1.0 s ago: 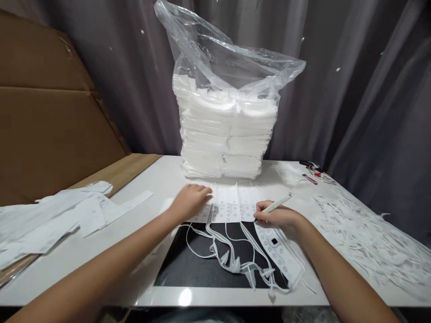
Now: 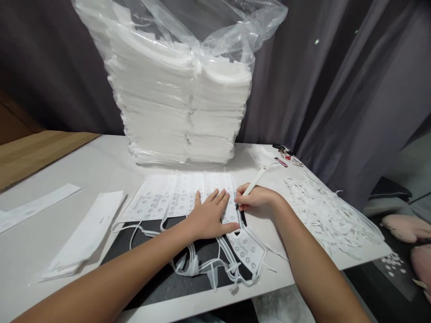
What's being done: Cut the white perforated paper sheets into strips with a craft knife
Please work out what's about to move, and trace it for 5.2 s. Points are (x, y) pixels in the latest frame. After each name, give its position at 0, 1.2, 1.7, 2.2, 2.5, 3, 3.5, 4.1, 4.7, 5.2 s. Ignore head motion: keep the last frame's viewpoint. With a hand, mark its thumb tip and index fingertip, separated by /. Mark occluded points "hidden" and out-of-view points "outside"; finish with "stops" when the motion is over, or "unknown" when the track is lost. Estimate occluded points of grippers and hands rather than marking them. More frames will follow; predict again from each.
white craft knife: (252, 185) (248, 186) (249, 194) (237, 254) (267, 271) (232, 309) (330, 318) outside (325, 272) (261, 308)
white perforated paper sheet: (181, 198) (181, 198) (181, 198) (181, 198) (181, 198) (176, 205) (179, 225) (182, 223) stops
white perforated paper strip: (246, 247) hidden (29, 267) (60, 265) (65, 261) (88, 224) stops
right hand: (234, 202)/(241, 203) (235, 207)/(240, 209) (230, 214)/(239, 216) (205, 235)/(206, 238) (234, 238)/(233, 233) (216, 275)/(221, 284) (285, 291)/(297, 296) (237, 281)/(249, 285) (313, 242)/(332, 255) (249, 265)/(250, 274)

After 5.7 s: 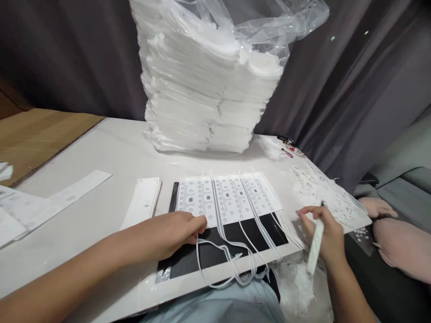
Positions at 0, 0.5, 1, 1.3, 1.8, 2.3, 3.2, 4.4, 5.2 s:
white craft knife: (316, 242) (274, 254) (255, 244) (242, 238) (239, 238) (239, 237) (252, 243) (261, 238) (262, 240)
white perforated paper sheet: (228, 199) (229, 201) (229, 210) (232, 208) stops
left hand: (193, 236)/(194, 241) (188, 225)/(201, 204) (197, 236)/(208, 211) (192, 242)/(203, 208) (191, 251)/(202, 209) (192, 252)/(202, 209) (182, 255)/(198, 209) (190, 241)/(192, 246) (192, 240)/(192, 245)
right hand: (301, 212)/(313, 221) (260, 230)/(260, 224) unknown

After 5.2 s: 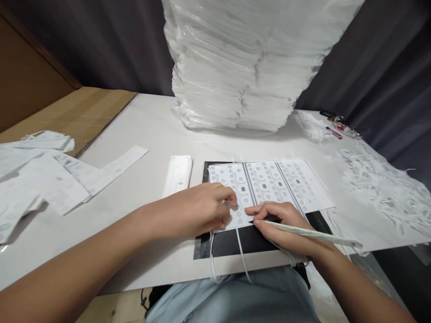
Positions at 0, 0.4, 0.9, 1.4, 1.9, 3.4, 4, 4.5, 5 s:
white craft knife: (306, 232) (306, 232) (307, 233) (308, 235) (308, 234) (310, 235) (305, 235) (285, 280) (324, 232)
left hand: (224, 220)/(224, 224) (225, 219)/(221, 229) (207, 226)/(219, 233) (227, 223)/(225, 227) (224, 224)/(225, 232) (213, 194)/(238, 200) (236, 236)/(242, 232) (232, 241)/(242, 230) (229, 236)/(227, 231)
right hand: (258, 224)/(258, 228) (258, 224)/(258, 228) (258, 225)/(260, 230) (259, 226)/(261, 231) (258, 225)/(260, 231) (259, 225)/(261, 230) (258, 226)/(257, 229) (256, 229)/(253, 241) (273, 219)/(274, 225)

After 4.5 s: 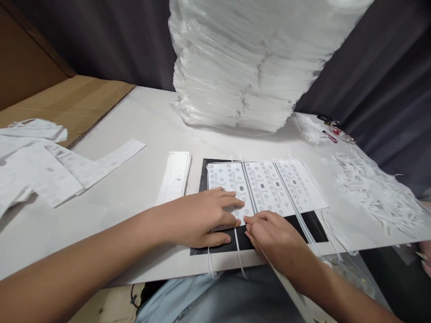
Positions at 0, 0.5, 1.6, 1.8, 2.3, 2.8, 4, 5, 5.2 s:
white craft knife: (279, 276) (318, 231) (306, 250) (326, 233) (325, 232) (318, 275) (352, 235) (374, 243) (360, 248)
white perforated paper sheet: (263, 190) (258, 191) (258, 189) (255, 189) (256, 184) stops
left hand: (229, 238)/(239, 227) (227, 233)/(224, 228) (240, 257)/(256, 225) (241, 250)/(252, 226) (245, 253)/(262, 218) (236, 255)/(261, 216) (244, 252)/(268, 216) (272, 200)/(274, 199) (280, 191)/(279, 196)
right hand: (252, 227)/(249, 239) (269, 218)/(270, 224) (279, 213)/(270, 215) (280, 214)/(278, 218) (281, 215)/(277, 219) (281, 219)/(273, 225) (301, 216)/(299, 219) (322, 210)/(318, 209) (309, 225)/(304, 222)

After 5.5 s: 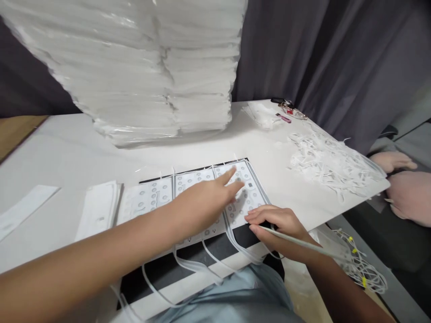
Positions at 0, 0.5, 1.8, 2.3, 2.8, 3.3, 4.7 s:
white craft knife: (303, 243) (296, 235) (330, 238) (316, 226) (305, 264) (302, 188) hidden
white perforated paper sheet: (195, 205) (195, 205) (195, 205) (195, 205) (191, 208) (189, 217) (188, 226)
left hand: (230, 200)/(246, 190) (232, 248)/(238, 224) (233, 252)/(238, 225) (231, 249)/(245, 224) (236, 254)/(245, 223) (234, 263)/(245, 224) (213, 242)/(216, 209)
right hand: (254, 228)/(248, 229) (250, 225)/(245, 226) (274, 207)/(272, 211) (268, 215)/(267, 219) (271, 215)/(265, 218) (257, 179)/(259, 182) unknown

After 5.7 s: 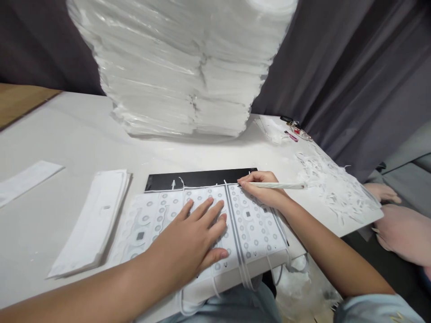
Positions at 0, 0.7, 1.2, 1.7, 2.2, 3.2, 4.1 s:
white craft knife: (273, 185) (272, 186) (267, 208) (255, 184) (254, 188) (238, 190) (253, 188)
left hand: (225, 250)/(224, 222) (227, 250)/(225, 222) (228, 251)/(226, 223) (230, 258)/(231, 223) (229, 260)/(231, 223) (218, 268)/(220, 221) (226, 270)/(227, 222)
right hand: (241, 183)/(240, 185) (241, 182)/(239, 185) (247, 182)/(244, 186) (222, 183)/(224, 189) (222, 187)/(222, 193) (203, 193)/(207, 198) (216, 177)/(218, 184)

